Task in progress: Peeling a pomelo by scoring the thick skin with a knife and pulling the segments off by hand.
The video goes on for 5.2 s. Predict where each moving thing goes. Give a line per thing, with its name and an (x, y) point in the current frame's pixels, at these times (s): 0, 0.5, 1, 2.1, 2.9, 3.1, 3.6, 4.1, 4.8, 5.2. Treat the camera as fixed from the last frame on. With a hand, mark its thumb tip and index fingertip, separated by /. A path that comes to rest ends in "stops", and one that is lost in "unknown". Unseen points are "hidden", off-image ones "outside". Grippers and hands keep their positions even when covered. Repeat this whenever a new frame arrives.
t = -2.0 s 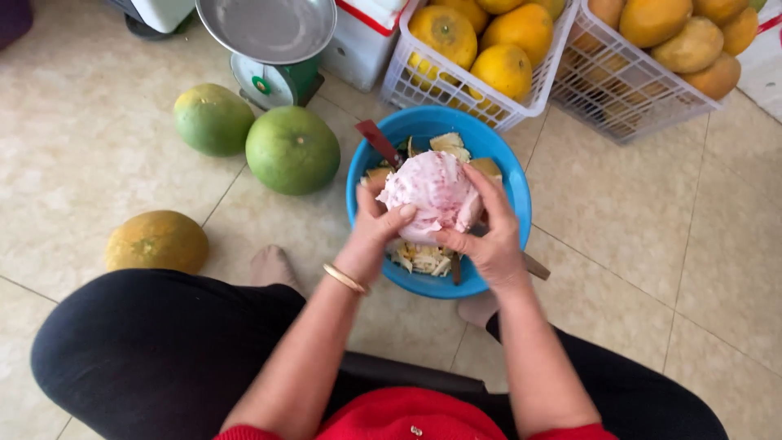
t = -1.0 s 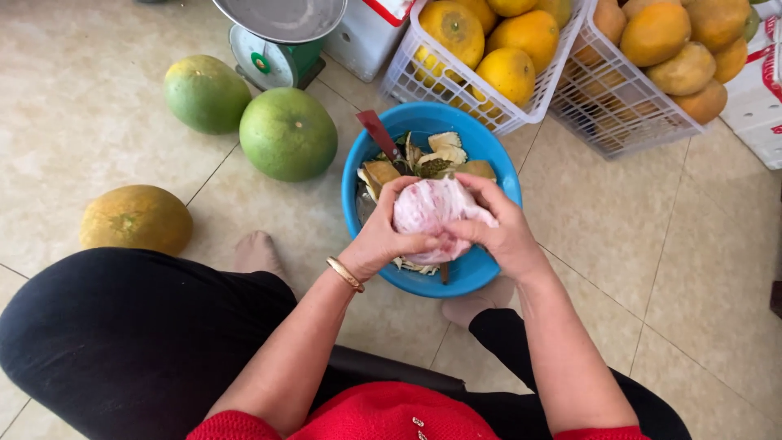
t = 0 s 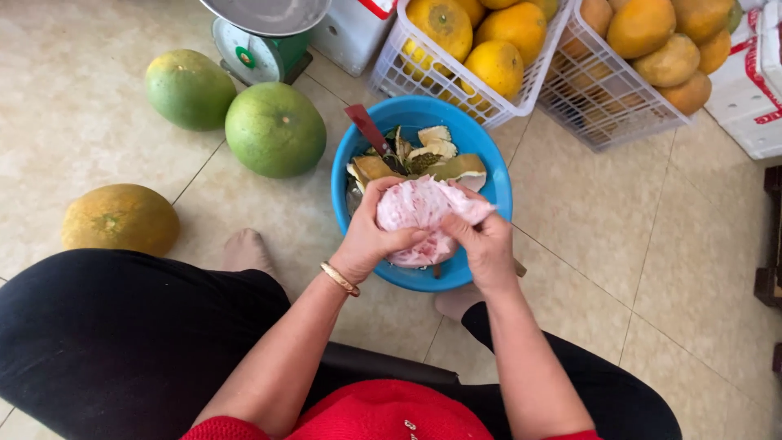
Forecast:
peeled pink pomelo: (418, 221) (399, 273) (393, 175) (425, 206) (411, 271) (419, 221) (424, 218) (430, 232) (400, 186) (402, 191)
left hand: (427, 236)/(401, 180) (411, 248)/(428, 181) (390, 180)/(350, 136) (437, 241)/(403, 162) (398, 266)/(427, 172) (396, 261)/(396, 163) (430, 263)/(417, 171) (433, 275)/(427, 182) (406, 182)/(373, 156) (413, 192)/(376, 159)
right hand: (444, 212)/(451, 187) (433, 198)/(435, 201) (406, 225)/(460, 150) (435, 209)/(448, 169) (430, 193)/(435, 191) (457, 173)/(471, 147) (460, 211)/(458, 199) (467, 196)/(471, 201) (411, 216)/(436, 159) (435, 207)/(436, 176)

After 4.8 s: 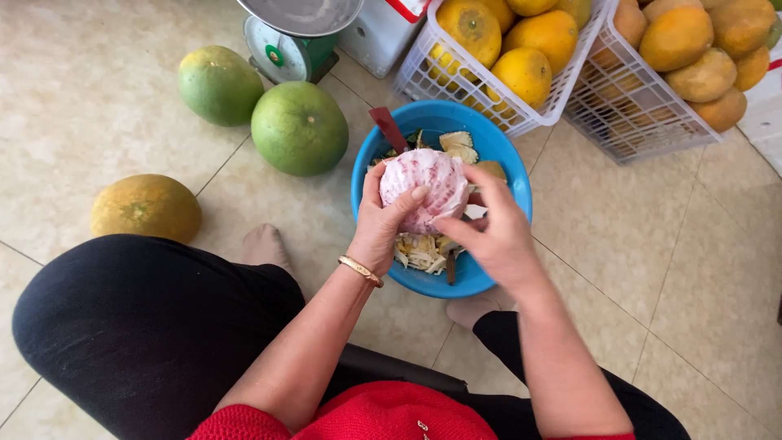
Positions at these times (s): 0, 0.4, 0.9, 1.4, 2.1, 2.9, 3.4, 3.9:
peeled pink pomelo: (424, 191) (425, 196) (424, 194) (438, 211) (431, 214) (432, 225) (410, 202) (410, 190)
left hand: (431, 187)/(397, 159) (438, 198)/(400, 162) (425, 192)/(394, 163) (407, 198)/(417, 166) (418, 225)/(409, 162) (406, 230)/(414, 167) (360, 181)/(401, 171) (418, 188)/(376, 171)
right hand: (434, 222)/(463, 166) (458, 214)/(462, 182) (475, 203)/(482, 161) (508, 176)/(500, 185) (466, 215)/(475, 182) (493, 183)/(484, 199) (451, 190)/(474, 181) (441, 204)/(455, 172)

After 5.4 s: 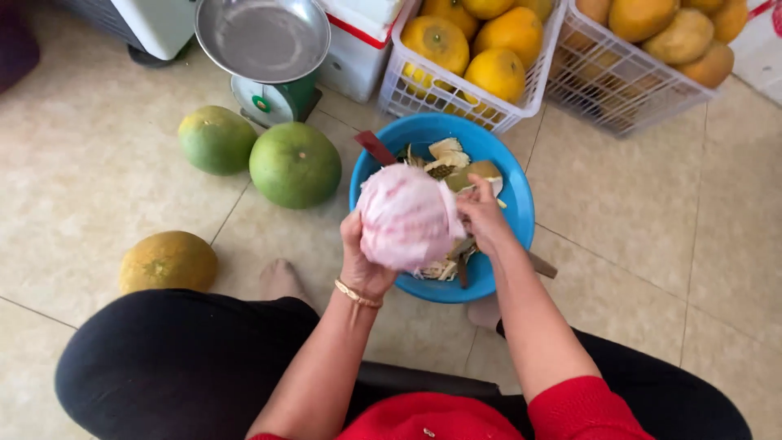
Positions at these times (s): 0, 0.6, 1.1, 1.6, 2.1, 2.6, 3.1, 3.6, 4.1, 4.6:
peeled pink pomelo: (407, 219) (397, 203) (393, 199) (399, 210) (399, 210) (403, 213) (407, 220) (407, 228) (402, 213) (402, 211)
left hand: (354, 212)/(395, 188) (368, 205)/(365, 187) (350, 197)/(377, 174) (349, 210)/(380, 183) (349, 205)/(385, 180) (355, 206)/(393, 186) (358, 208)/(398, 190) (362, 217)/(398, 194) (360, 200)/(402, 188) (362, 198)/(398, 187)
right hand: (450, 202)/(470, 176) (435, 216)/(440, 179) (432, 221)/(446, 196) (459, 222)/(456, 205) (448, 228)/(454, 197) (448, 227)/(451, 195) (456, 225)/(452, 205) (461, 198)/(455, 221) (441, 230)/(450, 185) (434, 236)/(443, 195)

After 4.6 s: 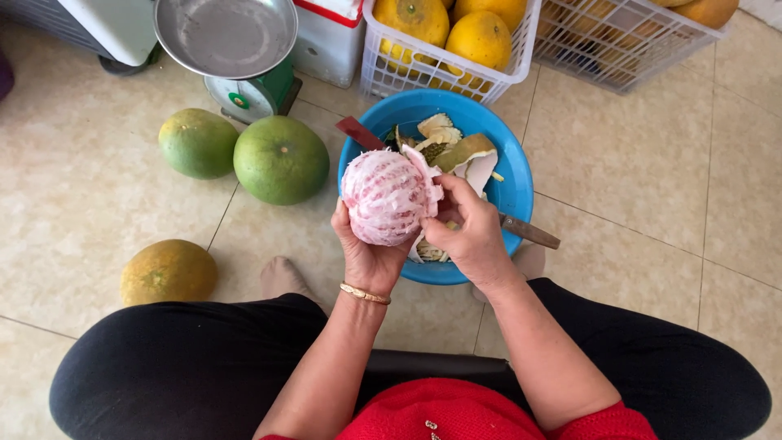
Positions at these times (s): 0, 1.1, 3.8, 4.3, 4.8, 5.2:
peeled pink pomelo: (386, 197) (402, 199) hidden hidden (434, 183) (452, 216)
right hand: (421, 220)/(428, 176) (455, 188)/(444, 194) unknown

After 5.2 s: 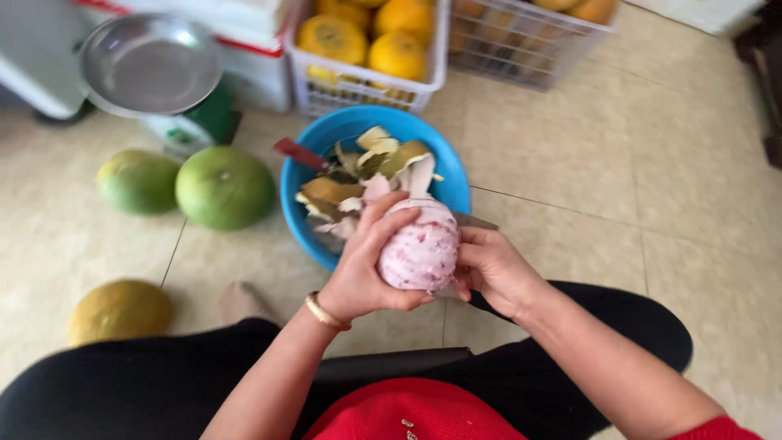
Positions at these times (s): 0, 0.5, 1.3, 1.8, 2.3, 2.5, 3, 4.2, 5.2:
peeled pink pomelo: (418, 244) (412, 254) (413, 249) (346, 214) (371, 201) (372, 205) (389, 210) (398, 221) (369, 215)
left hand: (432, 304)/(417, 210) (434, 302)/(424, 231) (433, 302)/(416, 219) (312, 227)/(324, 187) (362, 214)/(332, 173) (378, 229)/(340, 172) (395, 246)/(356, 175) (406, 247)/(372, 186) (376, 205)/(341, 193)
right hand: (438, 251)/(437, 245) (430, 249)/(436, 252) (427, 248)/(436, 247) (437, 212)/(433, 214) (382, 223)/(398, 162) (399, 242)/(406, 167) (410, 236)/(407, 169) (419, 243)/(412, 179) (397, 247)/(398, 174)

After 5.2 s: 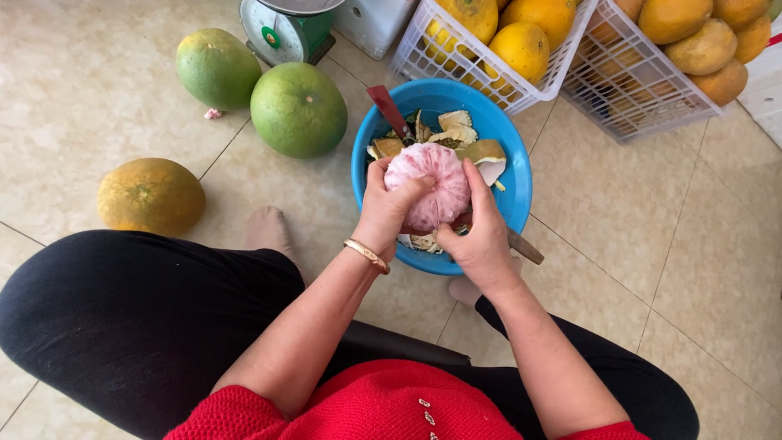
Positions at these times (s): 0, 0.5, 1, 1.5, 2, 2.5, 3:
peeled pink pomelo: (426, 187) (440, 205) (443, 208) (463, 247) (448, 289) (431, 343) (421, 355)
left hand: (441, 179)/(404, 158) (434, 184)/(426, 189) (446, 228)/(440, 172) (461, 260)/(463, 204) (455, 302)/(447, 256) (434, 351)/(421, 312) (398, 349)/(413, 311)
right hand: (442, 226)/(467, 158) (471, 224)/(500, 162) (448, 222)/(452, 172) (461, 256)/(460, 201) (449, 298)/(447, 247) (435, 355)/(422, 303) (447, 358)/(427, 310)

